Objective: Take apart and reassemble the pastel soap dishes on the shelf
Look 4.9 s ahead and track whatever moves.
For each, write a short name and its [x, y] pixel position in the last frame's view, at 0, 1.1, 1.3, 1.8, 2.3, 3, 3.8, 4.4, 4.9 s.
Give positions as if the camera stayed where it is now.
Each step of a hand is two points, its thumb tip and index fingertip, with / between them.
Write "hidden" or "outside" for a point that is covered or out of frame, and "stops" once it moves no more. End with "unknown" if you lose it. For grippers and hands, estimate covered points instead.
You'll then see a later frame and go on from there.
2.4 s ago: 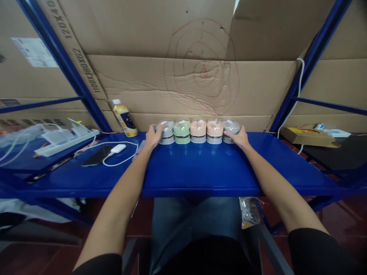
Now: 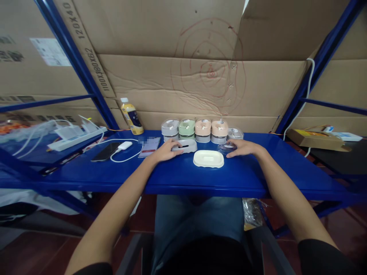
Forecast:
grey soap dish: [186, 145] [205, 155] [205, 155] [262, 144] [246, 135] [250, 135] stops
grey soap dish: [235, 134] [235, 134] [235, 134] [235, 134] [235, 134] [237, 146] [204, 157] [200, 143] [207, 158]
left hand: [183, 150]/[182, 148] [207, 168]/[202, 141] [207, 168]/[201, 142] [206, 166]/[203, 147] [206, 166]/[203, 147] [207, 166]/[204, 149] [204, 172]/[203, 144] [196, 151]/[197, 147] [202, 167]/[205, 152]
right hand: [226, 156]/[224, 147] [205, 166]/[201, 146] [207, 167]/[203, 145] [259, 144]/[271, 140] [250, 130]/[255, 130] [232, 152]/[240, 145] [205, 169]/[200, 147] [223, 142]/[220, 138] [223, 139]/[219, 137]

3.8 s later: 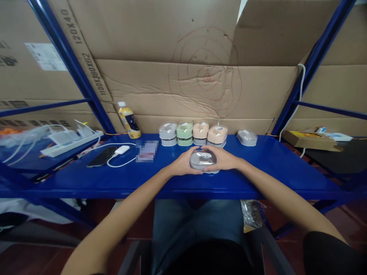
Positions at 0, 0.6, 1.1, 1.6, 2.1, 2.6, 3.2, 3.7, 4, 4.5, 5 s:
grey soap dish: [203, 160] [199, 146] [205, 161] [203, 161] [203, 162] [237, 150] [231, 137] stops
peach soap dish: [217, 134] [217, 134] [217, 134] [217, 134] [217, 134] [217, 134] [217, 134] [214, 134] [217, 132] [202, 159] [201, 159]
left hand: [203, 175]/[202, 146] [195, 154]/[195, 150] [201, 169]/[203, 155] [202, 176]/[199, 143] [202, 177]/[198, 144] [199, 165]/[197, 149] [200, 165]/[198, 151] [200, 165]/[198, 152] [200, 164]/[198, 150] [195, 169]/[197, 145] [202, 172]/[197, 144]
right hand: [204, 172]/[199, 150] [221, 144]/[218, 140] [221, 142]/[217, 139] [203, 172]/[198, 154] [203, 174]/[198, 153] [235, 159]/[242, 144] [226, 142]/[238, 130] [210, 143]/[217, 127] [215, 140]/[221, 123] [212, 172]/[197, 151] [202, 169]/[197, 147]

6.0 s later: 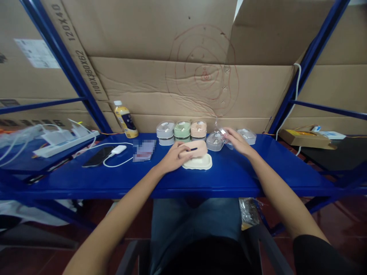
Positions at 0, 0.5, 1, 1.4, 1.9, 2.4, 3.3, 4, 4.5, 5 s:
peach soap dish: [194, 149] [200, 157] [201, 159] [200, 160] [214, 137] [246, 127] stops
grey soap dish: [214, 141] [214, 141] [214, 141] [214, 141] [214, 141] [214, 141] [210, 154] [201, 159] [195, 143] [200, 157]
left hand: [192, 155]/[191, 151] [200, 169]/[194, 145] [202, 174]/[194, 142] [201, 172]/[195, 142] [196, 159]/[189, 141] [197, 160]/[192, 144] [199, 166]/[195, 145] [198, 169]/[201, 157] [188, 149]/[190, 147] [200, 170]/[195, 144]
right hand: [223, 134]/[219, 131] [204, 164]/[198, 147] [200, 169]/[193, 152] [201, 172]/[194, 153] [214, 149]/[213, 127] [239, 131]/[251, 125] [203, 158]/[212, 146] [214, 145]/[214, 134] [215, 142]/[215, 133] [202, 169]/[194, 148]

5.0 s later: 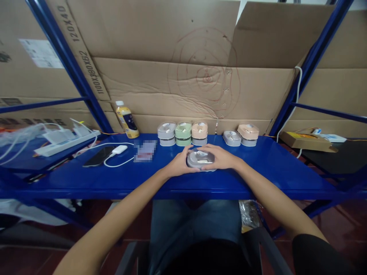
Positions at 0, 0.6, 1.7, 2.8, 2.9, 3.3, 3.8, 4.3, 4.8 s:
grey soap dish: [201, 159] [205, 157] [216, 137] stops
peach soap dish: [200, 130] [200, 130] [199, 130] [198, 155] [198, 158] [194, 144] [200, 158] [198, 155] [197, 154]
left hand: [200, 171]/[196, 145] [192, 159]/[190, 145] [193, 160]/[192, 152] [200, 170]/[192, 144] [199, 169]/[193, 144] [190, 150]/[191, 149] [197, 166]/[198, 157] [201, 167]/[190, 141] [201, 165]/[189, 138]
right hand: [202, 170]/[195, 150] [213, 175]/[206, 150] [199, 140]/[198, 128] [195, 167]/[193, 147] [202, 156]/[200, 142] [216, 138]/[216, 134] [217, 137]/[215, 134] [196, 165]/[195, 147] [195, 167]/[192, 147]

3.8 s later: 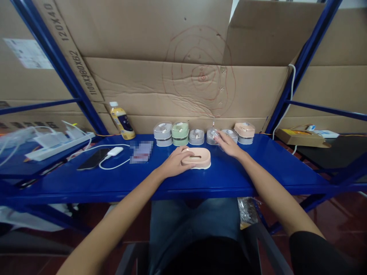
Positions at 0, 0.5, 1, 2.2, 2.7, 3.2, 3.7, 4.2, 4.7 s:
peach soap dish: [197, 157] [194, 154] [193, 154] [220, 123] [226, 129] stops
grey soap dish: [197, 137] [197, 137] [197, 137] [197, 137] [197, 137] [195, 138] [192, 152] [195, 157] [188, 144]
left hand: [195, 166]/[195, 157] [198, 166]/[187, 141] [198, 165]/[186, 138] [188, 152]/[185, 143] [188, 154]/[186, 146] [187, 154]/[186, 146] [194, 163]/[187, 141] [195, 165]/[195, 158] [185, 149]/[185, 145]
right hand: [214, 137]/[213, 133] [194, 165]/[192, 146] [193, 166]/[189, 147] [218, 131]/[227, 119] [223, 131]/[232, 125] [191, 150]/[194, 138] [193, 159]/[195, 143] [208, 137]/[208, 133] [214, 131]/[211, 129]

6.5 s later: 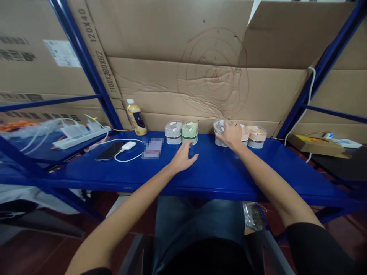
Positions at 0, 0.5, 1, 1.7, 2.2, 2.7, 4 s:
green soap dish: [190, 129] [191, 129] [196, 129] [206, 155] [206, 152] [207, 154] [206, 141]
left hand: [198, 154]/[194, 143] [196, 143]/[194, 129] [198, 137]/[202, 128] [206, 171]/[205, 142] [201, 158]/[203, 153] [202, 160]/[204, 152] [205, 148]/[204, 141]
right hand: [217, 133]/[226, 123] [216, 130]/[227, 125] [231, 126]/[231, 127] [205, 166]/[206, 147] [223, 138]/[224, 136] unknown

